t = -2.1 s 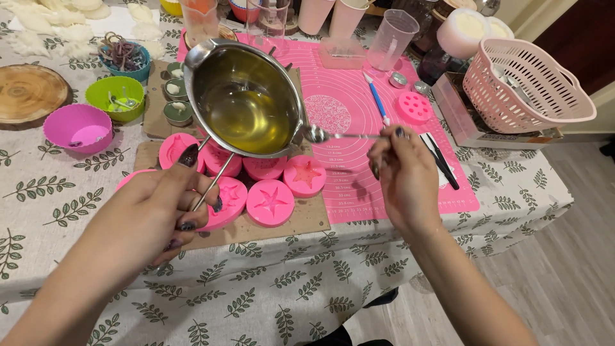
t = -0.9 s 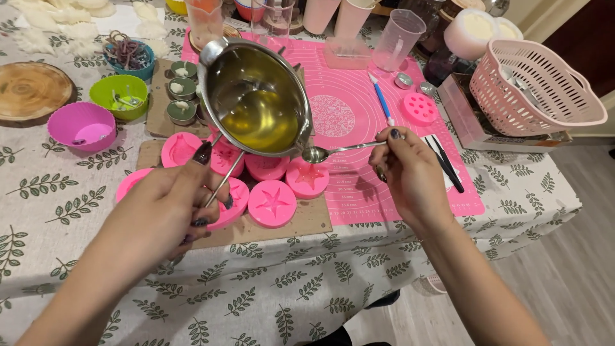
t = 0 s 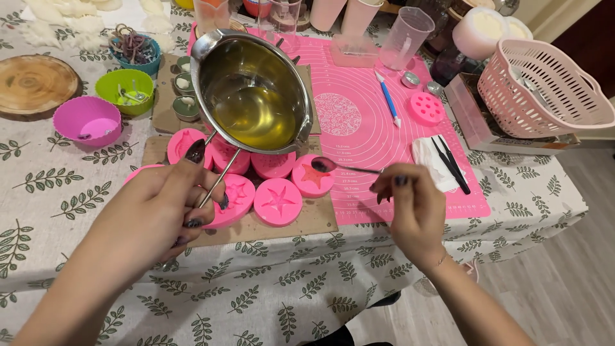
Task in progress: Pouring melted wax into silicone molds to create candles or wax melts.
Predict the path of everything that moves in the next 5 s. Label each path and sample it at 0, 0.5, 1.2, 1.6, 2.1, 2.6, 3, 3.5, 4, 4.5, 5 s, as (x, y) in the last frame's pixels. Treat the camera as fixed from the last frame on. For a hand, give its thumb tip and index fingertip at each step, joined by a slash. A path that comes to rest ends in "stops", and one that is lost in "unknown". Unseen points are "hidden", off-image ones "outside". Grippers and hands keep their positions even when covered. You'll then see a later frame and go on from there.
steel melting pot with handle: (252, 92) (271, 110) (268, 99) (266, 96) (257, 92) (243, 92) (228, 88) (214, 84) (208, 81) (206, 80) (212, 85)
small metal spoon: (354, 169) (319, 135) (351, 146) (355, 161) (350, 168) (328, 111) (282, 112) (293, 111) (317, 139) (320, 131) (278, 110)
left hand: (196, 166)/(216, 196) (219, 174)/(233, 214) (218, 166)/(230, 200) (213, 167)/(229, 198) (203, 164)/(222, 195) (192, 167)/(211, 196) (177, 168)/(197, 198) (163, 164)/(185, 195) (156, 161)/(179, 196) (156, 161)/(181, 195) (161, 166)/(185, 199)
right hand: (401, 175)/(390, 173) (361, 121)/(347, 126) (397, 135)/(386, 137) (401, 153)/(386, 157) (399, 175)/(386, 175) (380, 107)/(365, 108) (324, 91)/(310, 96) (340, 96)/(329, 100) (360, 127)/(347, 132) (367, 121)/(352, 125) (320, 95)/(304, 100)

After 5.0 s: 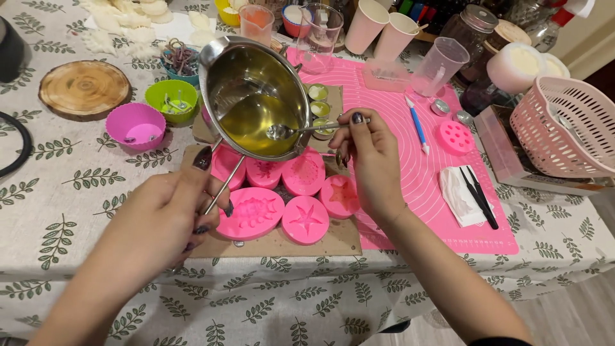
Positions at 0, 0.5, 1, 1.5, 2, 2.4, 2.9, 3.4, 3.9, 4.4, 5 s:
small metal spoon: (314, 128) (328, 130) (351, 161) (340, 170) (341, 122) (310, 131) (348, 143) (348, 164) (340, 132) (314, 134) (348, 158)
left hand: (201, 171)/(216, 204) (200, 167)/(217, 198) (197, 166)/(215, 200) (198, 166)/(216, 200) (200, 171)/(217, 203) (209, 173)/(219, 211) (208, 174)/(215, 209) (208, 177)/(216, 206) (210, 176)/(217, 209) (208, 177)/(212, 217) (207, 168)/(215, 205)
right hand: (357, 117)/(341, 120) (380, 121)/(366, 123) (395, 153)/(381, 156) (380, 175)/(368, 174) (395, 120)/(378, 122) (353, 118)/(340, 121) (398, 132)/(385, 133) (387, 169)/(374, 169) (394, 124)/(377, 126) (358, 123)/(344, 125) (392, 149)/(377, 152)

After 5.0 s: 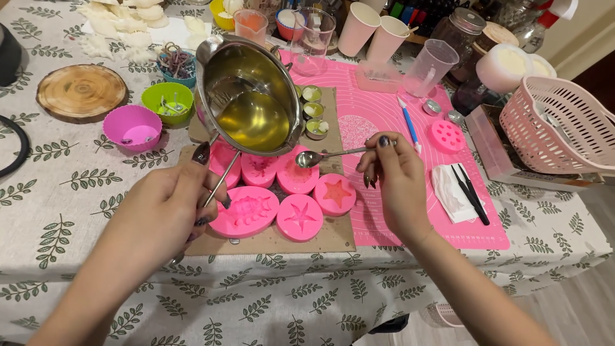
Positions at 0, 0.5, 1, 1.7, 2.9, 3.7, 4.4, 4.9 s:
small metal spoon: (342, 153) (345, 147) (307, 128) (345, 150) (313, 131) (345, 151) (340, 160) (326, 122)
left hand: (206, 163)/(214, 200) (203, 166)/(208, 205) (204, 169)/(211, 207) (205, 169)/(211, 206) (208, 174)/(210, 214) (204, 172)/(212, 202) (203, 170)/(212, 203) (193, 171)/(206, 205)
right hand: (384, 143)/(370, 147) (376, 151)/(366, 149) (347, 115)/(334, 119) (388, 137)/(375, 140) (354, 116)/(340, 121) (389, 140)/(376, 143) (377, 162)/(366, 160) (378, 117)/(361, 119)

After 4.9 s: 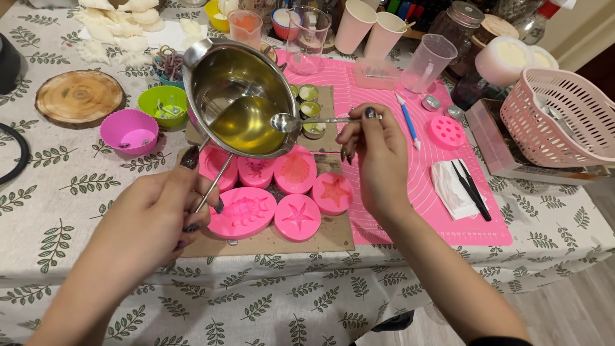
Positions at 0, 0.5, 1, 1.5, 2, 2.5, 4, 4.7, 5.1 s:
steel melting pot with handle: (242, 99) (208, 102) (204, 108) (203, 108) (194, 106) stops
small metal spoon: (321, 120) (317, 116) (302, 119) (267, 131) (302, 133) (300, 143) (300, 143) (302, 147) (297, 138)
left hand: (190, 172)/(204, 206) (153, 185)/(169, 220) (155, 194)/(167, 223) (158, 193)/(167, 226) (147, 191)/(161, 227) (147, 192)/(165, 220) (144, 183)/(162, 215) (146, 189)/(166, 215) (149, 190)/(167, 222)
right hand: (372, 113)/(355, 116) (366, 109)/(350, 111) (347, 107)/(331, 110) (310, 113)/(296, 117) (342, 119)/(330, 122) (342, 131)/(327, 135) (345, 131)/(330, 133) (347, 138)/(330, 141) (341, 135)/(327, 135)

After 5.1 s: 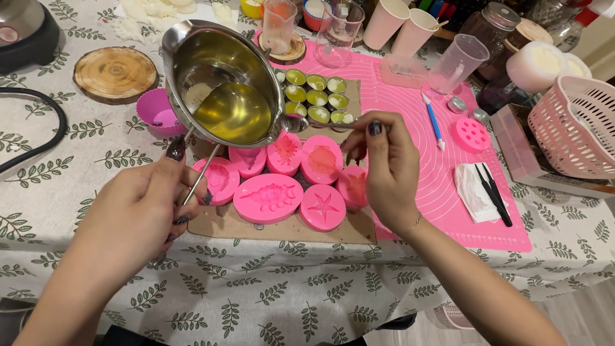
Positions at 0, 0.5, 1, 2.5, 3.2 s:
steel melting pot with handle: (225, 85) (233, 92) (223, 86) (235, 94) (232, 89)
small metal spoon: (328, 125) (292, 122) (327, 132) (292, 120) (329, 136)
right hand: (373, 125)/(358, 124) (335, 108)/(321, 112) (373, 121)/(359, 122) (336, 109)/(322, 111) (372, 126)/(359, 127)

